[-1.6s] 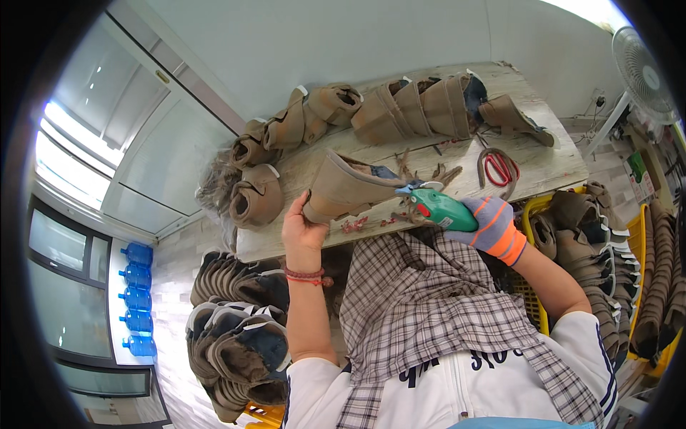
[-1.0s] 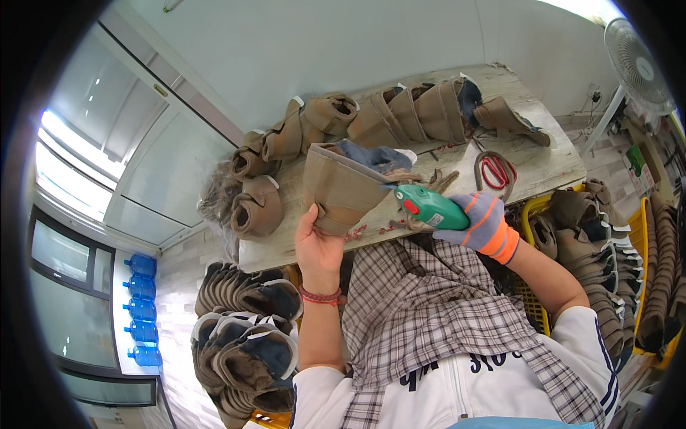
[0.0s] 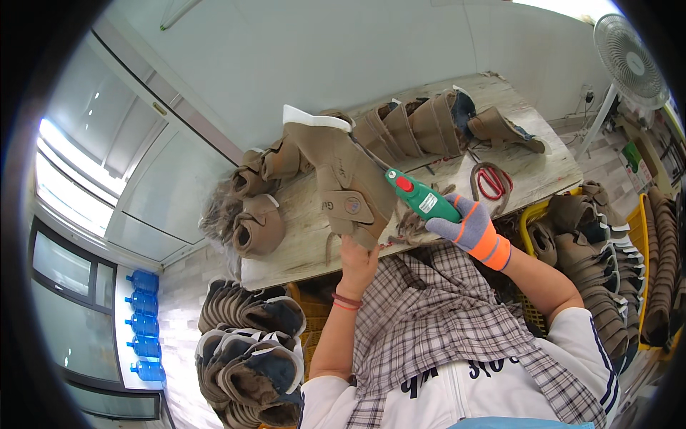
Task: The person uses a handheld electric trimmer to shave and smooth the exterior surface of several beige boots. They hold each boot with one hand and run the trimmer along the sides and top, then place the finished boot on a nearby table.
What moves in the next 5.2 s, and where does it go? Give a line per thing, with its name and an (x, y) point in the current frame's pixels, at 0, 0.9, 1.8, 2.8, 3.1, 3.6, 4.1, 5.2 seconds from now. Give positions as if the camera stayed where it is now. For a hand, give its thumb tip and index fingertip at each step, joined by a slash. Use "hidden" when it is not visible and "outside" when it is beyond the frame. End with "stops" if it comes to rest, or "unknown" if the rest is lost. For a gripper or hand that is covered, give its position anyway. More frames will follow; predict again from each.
green electric trimmer: (421, 197) (452, 188) (439, 209) (416, 227) (410, 218) (411, 202) (420, 182) (429, 182)
beige boot upper: (345, 180) (277, 135) (274, 141) stops
beige boot upper: (372, 133) (372, 133) (313, 197) (329, 217) (326, 208) (333, 190) (353, 179) (366, 183)
left hand: (374, 240)/(377, 226) (275, 140)/(271, 132) (285, 204)/(284, 194) (301, 227)/(304, 210) (327, 239)/(309, 214) (358, 238)/(355, 226) (375, 248)/(390, 232) (383, 253)/(398, 238)
right hand: (429, 227)/(435, 210) (457, 207)/(463, 202) (445, 234)/(458, 215) (426, 259)/(434, 225) (420, 253)/(428, 218) (419, 239)/(427, 210) (427, 205)/(431, 198) (436, 207)/(438, 202)

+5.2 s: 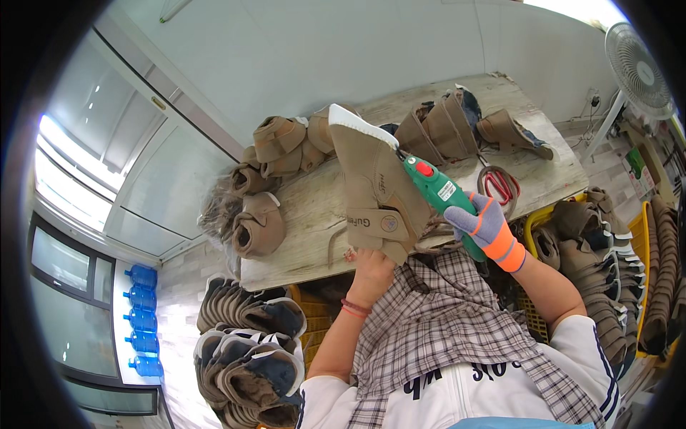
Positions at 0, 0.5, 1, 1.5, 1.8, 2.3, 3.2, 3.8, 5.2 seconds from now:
green electric trimmer: (439, 188) (473, 187) (475, 197) (447, 217) (453, 223) (445, 226) (435, 199) (447, 186) (462, 211)
beige boot upper: (375, 188) (310, 95) (383, 90) stops
beige boot upper: (399, 163) (399, 163) (390, 162) (336, 207) (346, 210) (364, 214) (374, 177) (392, 171) (347, 101)
beige boot upper: (416, 135) (416, 135) (416, 135) (416, 135) (416, 135) (416, 135) (416, 135) (416, 135) (350, 185)
left hand: (388, 257)/(405, 242) (323, 141)/(308, 135) (375, 168)/(376, 164) (294, 205)/(303, 196) (303, 210)/(309, 203) (319, 210)/(324, 202) (372, 223)/(371, 209) (398, 240)/(402, 227) (306, 182)/(318, 175)
right hand: (446, 214)/(447, 207) (474, 202)/(477, 201) (473, 214)/(482, 208) (457, 242)/(467, 216) (462, 248)/(472, 223) (452, 253)/(464, 222) (441, 233)/(450, 210) (453, 209)/(453, 207) (465, 237)/(479, 215)

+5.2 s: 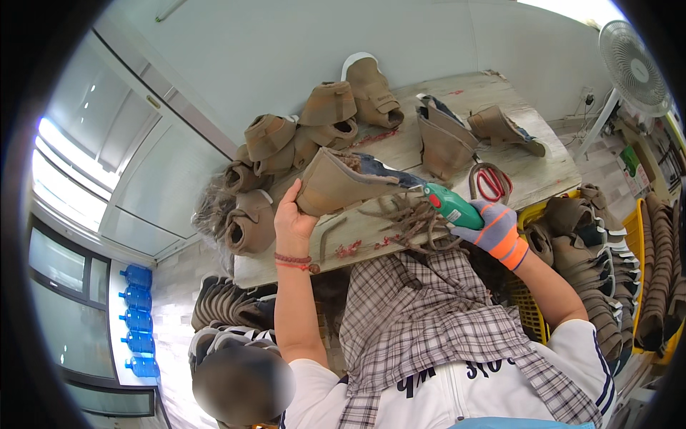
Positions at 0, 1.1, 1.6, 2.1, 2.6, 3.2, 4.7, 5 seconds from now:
green electric trimmer: (452, 206) (445, 215) (431, 203) (430, 190) (436, 180) (470, 162) (419, 217) (411, 220)
beige boot upper: (341, 181) (363, 193) (362, 171) (357, 159) (373, 166) (341, 89) (318, 100) (318, 100)
beige boot upper: (443, 150) (443, 150) (443, 150) (443, 150) (443, 150) (443, 150) (265, 240) (234, 260)
left hand: (297, 179)/(309, 172) (319, 195)/(332, 184) (338, 206)/(340, 182) (376, 218)/(373, 203) (394, 235)/(400, 218) (353, 157)/(348, 140) (232, 252)/(237, 239) (204, 286)/(207, 270)
right hand: (456, 231)/(470, 210) (450, 243)/(463, 211) (437, 235)/(447, 204) (435, 221)/(444, 201) (443, 202)/(442, 200) (473, 179)/(472, 183) (427, 242)/(441, 219) (421, 247)/(432, 220)

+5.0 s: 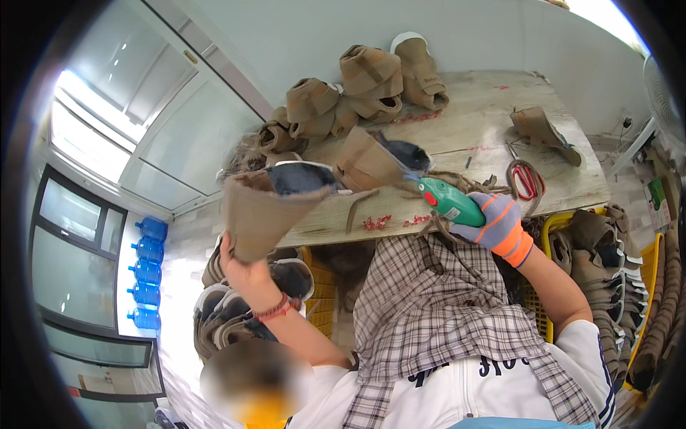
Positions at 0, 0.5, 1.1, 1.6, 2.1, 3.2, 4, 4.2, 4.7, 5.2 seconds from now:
green electric trimmer: (449, 202) (466, 191) (479, 209) (480, 201) (475, 184) (492, 166) (513, 178) (499, 191) (494, 199) (490, 206)
beige boot upper: (268, 211) (322, 181) (366, 171) (386, 158) (394, 135) (412, 128) (336, 64) stops
beige boot upper: (375, 161) (375, 161) (375, 161) (375, 161) (375, 161) (375, 161) (375, 161) (391, 156) (390, 153) (400, 161)
left hand: (225, 239)/(230, 223) (257, 198)/(267, 178) (308, 174)/(319, 162) (334, 161)/(346, 147) (368, 171)/(366, 139) (424, 209)/(435, 194) (321, 108)/(307, 103) (349, 165)/(348, 165) (339, 149)/(351, 143) (349, 154)/(363, 151)
right hand: (455, 230)/(469, 205) (468, 223)/(486, 196) (482, 236)/(501, 204) (482, 231)/(500, 200) (475, 222)/(489, 188) (494, 193)/(492, 186) (512, 198)/(513, 195) (499, 208)/(503, 202) (495, 225)/(510, 202) (492, 232)/(508, 208)

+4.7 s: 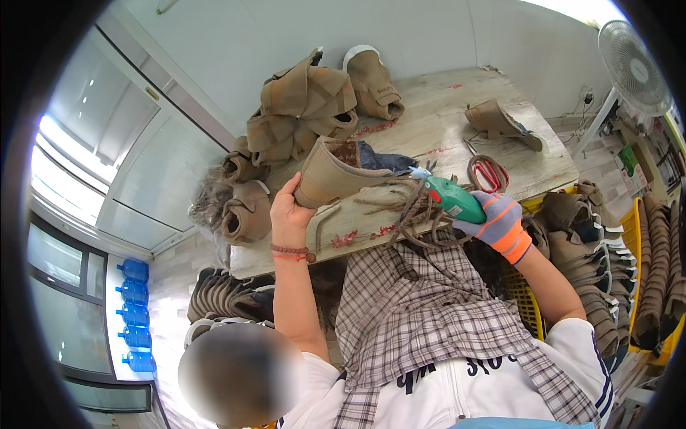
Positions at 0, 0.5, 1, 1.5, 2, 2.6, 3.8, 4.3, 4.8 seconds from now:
green electric trimmer: (453, 199) (450, 207) (445, 205) (432, 194) (426, 183) (435, 172) (474, 173) (479, 166) (532, 161)
beige boot upper: (341, 172) (353, 178) (362, 177) (360, 157) (359, 149) (367, 150) (416, 153) (427, 157) (433, 78)
left hand: (297, 174)/(308, 166) (307, 177)/(320, 172) (316, 180)/(328, 172) (329, 190)/(326, 167) (361, 200)/(359, 184) (381, 215)/(388, 199) (408, 218)/(413, 205) (413, 222)/(421, 210) (419, 110)/(421, 98)
right hand: (459, 224)/(470, 200) (456, 232)/(469, 205) (451, 230)/(464, 200) (438, 225)/(450, 195) (430, 214)/(441, 189) (438, 194)/(441, 192) (472, 192)/(478, 190) (480, 183)/(482, 185) (530, 172)/(525, 181)

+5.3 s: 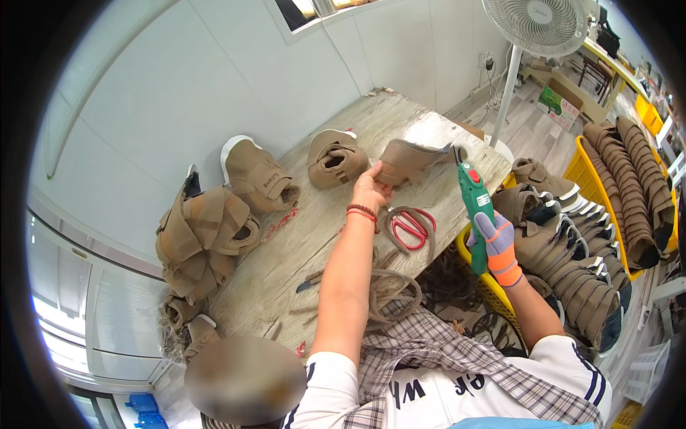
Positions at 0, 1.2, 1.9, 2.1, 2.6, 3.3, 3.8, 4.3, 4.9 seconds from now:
green electric trimmer: (476, 196) (376, 292) (363, 292) (356, 292) (351, 283) (360, 266) (388, 236) (434, 174) (417, 175)
beige boot upper: (411, 161) (271, 305) (266, 311) (265, 307) (278, 286) (305, 270) (320, 299) (308, 160) (314, 163)
left hand: (379, 163)/(382, 168) (238, 294)/(245, 282) (272, 321)/(257, 296) (290, 326)/(277, 307) (312, 324)/(312, 314) (327, 342)/(332, 326) (326, 358)/(330, 340) (285, 185)/(288, 181) (263, 306)/(252, 295)
right hand: (477, 215)/(473, 218) (389, 318)/(399, 288) (378, 324)/(384, 285) (372, 326)/(377, 286) (367, 319)/(373, 284) (372, 290)/(378, 285) (395, 254)/(395, 251) (428, 189)/(451, 187) (421, 201)/(430, 187)

